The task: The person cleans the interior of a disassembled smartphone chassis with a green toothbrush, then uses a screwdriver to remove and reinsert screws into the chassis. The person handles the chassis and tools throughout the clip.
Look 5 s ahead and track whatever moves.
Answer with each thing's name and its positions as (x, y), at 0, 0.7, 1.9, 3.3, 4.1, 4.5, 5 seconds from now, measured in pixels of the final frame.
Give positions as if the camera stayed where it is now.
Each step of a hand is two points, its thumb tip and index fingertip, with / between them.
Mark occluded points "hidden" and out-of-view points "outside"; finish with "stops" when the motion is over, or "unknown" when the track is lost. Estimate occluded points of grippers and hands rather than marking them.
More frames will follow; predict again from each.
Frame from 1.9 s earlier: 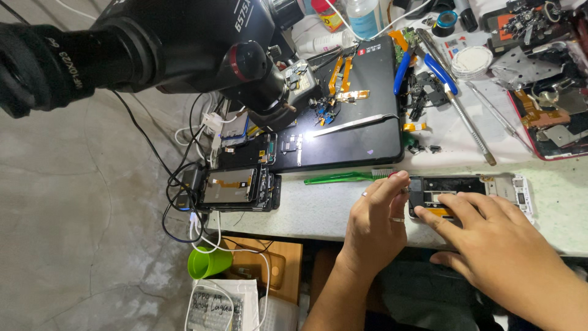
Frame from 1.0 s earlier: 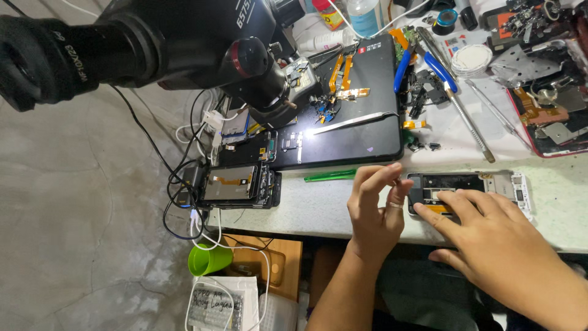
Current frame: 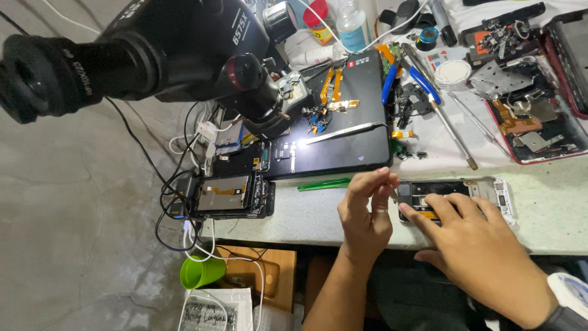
silver precision screwdriver with red cap: (391, 189) (391, 190) (394, 191) (352, 186) (367, 192) (366, 192) (373, 193)
left hand: (389, 184)/(384, 169) (387, 186)/(385, 171) (404, 196)/(394, 175) (354, 186)/(323, 178) (361, 190)/(335, 180) (364, 193)/(334, 177) (374, 197)/(345, 176)
right hand: (420, 259)/(404, 208) (420, 257)/(404, 207) (421, 260)/(405, 211) (416, 259)/(404, 213) (411, 206)/(413, 198) (409, 207)/(408, 201) (415, 210)/(417, 206)

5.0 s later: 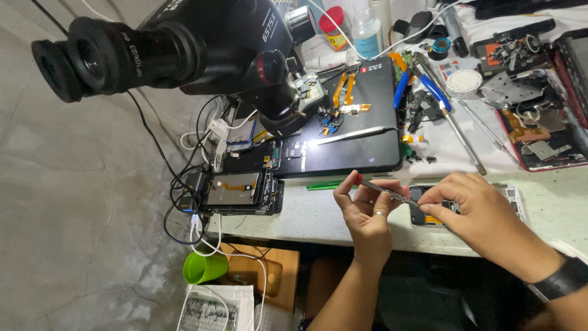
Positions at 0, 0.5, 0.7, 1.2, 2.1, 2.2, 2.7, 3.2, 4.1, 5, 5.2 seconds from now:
silver precision screwdriver with red cap: (386, 190) (385, 192) (384, 192) (359, 195) (393, 224) (396, 225) (388, 213) (367, 192) (400, 178) (409, 172) (414, 171)
left hand: (387, 194)/(359, 173) (384, 194)/(356, 175) (382, 193)/(354, 175) (360, 200)/(323, 190) (403, 231)/(358, 229) (408, 230)/(362, 233) (411, 214)/(357, 213) (386, 196)/(340, 190) (408, 182)/(393, 166) (417, 175)/(407, 152) (417, 171)/(417, 149)
right hand: (426, 209)/(428, 205) (428, 208)/(426, 206) (427, 205)/(428, 208) (449, 189)/(440, 191) (456, 199)/(443, 199) (454, 199)/(442, 200) (448, 200)/(436, 200) (439, 211)/(444, 195) (433, 260)/(425, 218) stops

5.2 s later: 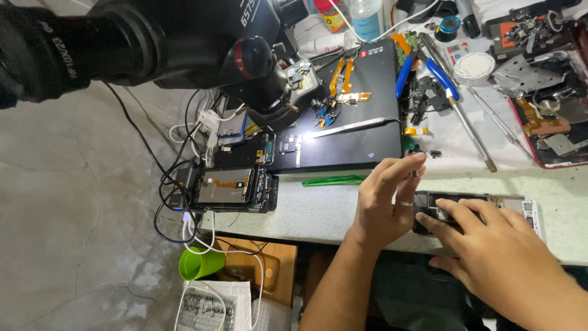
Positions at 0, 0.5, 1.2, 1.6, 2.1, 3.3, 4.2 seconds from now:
silver precision screwdriver with red cap: (414, 175) (409, 171) (414, 172) (419, 175) (414, 173) (421, 185) (421, 180)
left hand: (419, 174)/(418, 152) (420, 170)/(413, 149) (415, 173)/(418, 154) (424, 178)/(421, 159) (415, 172)/(415, 153) (424, 180)/(425, 170) (422, 179)/(425, 164)

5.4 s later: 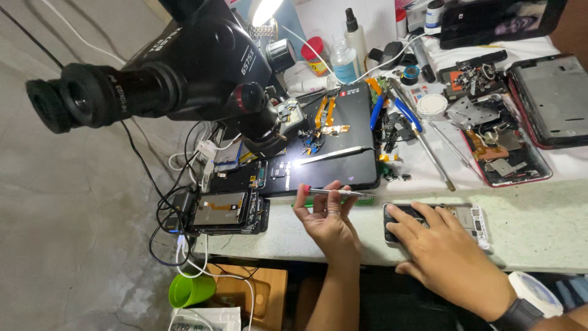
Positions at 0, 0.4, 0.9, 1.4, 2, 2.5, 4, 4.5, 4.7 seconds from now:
silver precision screwdriver with red cap: (336, 192) (353, 201) (352, 198) (355, 199) (354, 196) (347, 197) stops
left hand: (333, 193)/(307, 185) (345, 193)/(319, 187) (346, 193)/(322, 184) (352, 194)/(327, 183) (346, 192)/(324, 182) (339, 198)/(317, 189) (341, 196)/(316, 192) stops
right hand: (402, 267)/(393, 227) (399, 207)/(409, 204) (391, 210)/(391, 207) (390, 213)/(392, 206) (406, 200)/(409, 202) (402, 199)/(399, 182) (405, 192)/(406, 180) (406, 191)/(408, 176) (405, 191)/(409, 175)

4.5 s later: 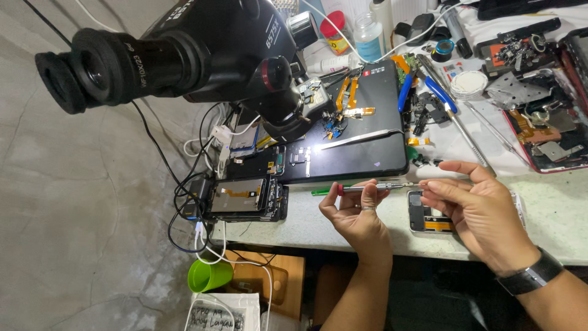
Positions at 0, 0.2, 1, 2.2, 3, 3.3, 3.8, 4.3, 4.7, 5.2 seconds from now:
silver precision screwdriver with red cap: (375, 188) (375, 188) (372, 189) (409, 183) (426, 189) (425, 183) (420, 181) (418, 180) (424, 183) (425, 185)
left hand: (369, 188)/(341, 184) (371, 189)/(343, 184) (382, 192)/(343, 184) (414, 185)/(405, 168) (449, 180)/(443, 164) (424, 174)/(421, 160) (426, 179)/(421, 166) (421, 176)/(421, 163) (425, 180)/(422, 164) (426, 176)/(428, 161)
right hand: (440, 182)/(441, 166) (439, 182)/(442, 165) (444, 181)/(442, 169) (434, 253)/(427, 222) (445, 248)/(438, 224) (434, 211)/(440, 194) (427, 203)/(428, 193) (422, 203)/(427, 198) (425, 201)/(428, 192) (426, 204)/(430, 194)

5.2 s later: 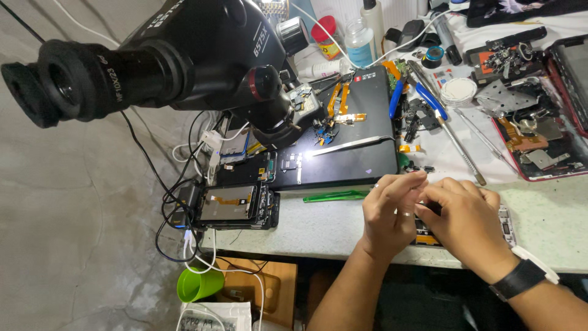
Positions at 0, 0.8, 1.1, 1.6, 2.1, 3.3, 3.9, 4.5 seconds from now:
silver precision screwdriver with red cap: (416, 195) (414, 196) (411, 191) (407, 190) (412, 196) (413, 197) (418, 199) (366, 197)
left hand: (417, 184)/(419, 170) (418, 191)/(414, 178) (413, 189)/(411, 176) (411, 187)/(407, 174) (412, 192)/(414, 179) (418, 194)/(415, 179) (416, 195)/(417, 184) (363, 192)/(334, 184)

